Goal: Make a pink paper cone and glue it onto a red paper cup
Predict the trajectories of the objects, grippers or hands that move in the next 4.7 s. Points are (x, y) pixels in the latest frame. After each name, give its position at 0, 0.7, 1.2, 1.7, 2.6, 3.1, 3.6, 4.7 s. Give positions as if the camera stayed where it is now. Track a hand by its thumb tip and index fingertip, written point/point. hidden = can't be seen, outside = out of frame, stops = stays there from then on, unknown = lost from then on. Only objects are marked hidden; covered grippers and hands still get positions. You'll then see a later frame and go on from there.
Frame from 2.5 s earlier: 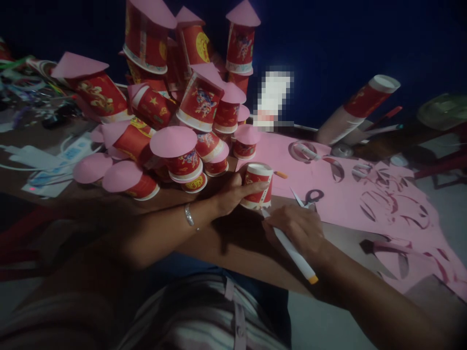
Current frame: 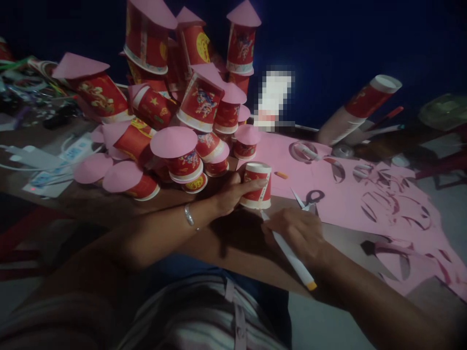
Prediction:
left hand: (269, 183)/(263, 175) (274, 188)/(268, 181) (267, 180)/(262, 173) (272, 182)/(268, 172) (272, 184)/(267, 178) (271, 184)/(267, 177) (272, 184)/(267, 177) (275, 190)/(271, 184)

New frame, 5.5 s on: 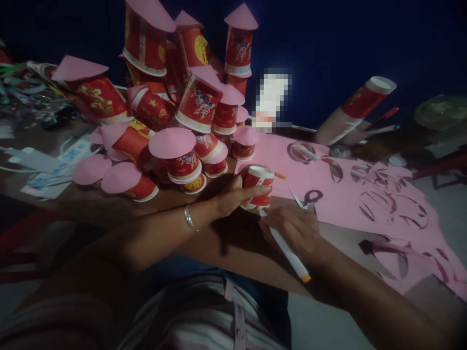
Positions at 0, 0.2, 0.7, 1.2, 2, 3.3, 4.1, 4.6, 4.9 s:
left hand: (272, 189)/(268, 179) (271, 189)/(269, 180) (271, 189)/(267, 177) (273, 188)/(268, 180) (264, 179)/(264, 168) (270, 185)/(265, 175) stops

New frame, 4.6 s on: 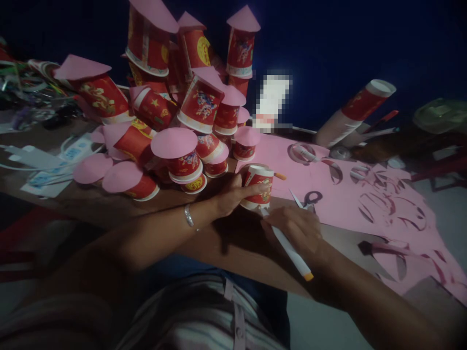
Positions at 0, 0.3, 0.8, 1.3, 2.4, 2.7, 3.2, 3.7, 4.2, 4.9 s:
left hand: (272, 186)/(267, 176) (272, 187)/(267, 176) (272, 189)/(270, 179) (272, 187)/(269, 178) (272, 189)/(269, 179) (272, 188)/(268, 178) (270, 185)/(265, 174) (269, 185)/(263, 174) (263, 178)/(264, 162) (265, 182)/(261, 180)
right hand: (265, 219)/(265, 223) (265, 219)/(264, 221) (264, 218)/(264, 221) (265, 217)/(266, 222) (262, 220)/(262, 224) (264, 224)/(261, 228) (264, 220)/(264, 224) (267, 219)/(267, 224) (263, 218)/(262, 219) (261, 228)/(260, 222)

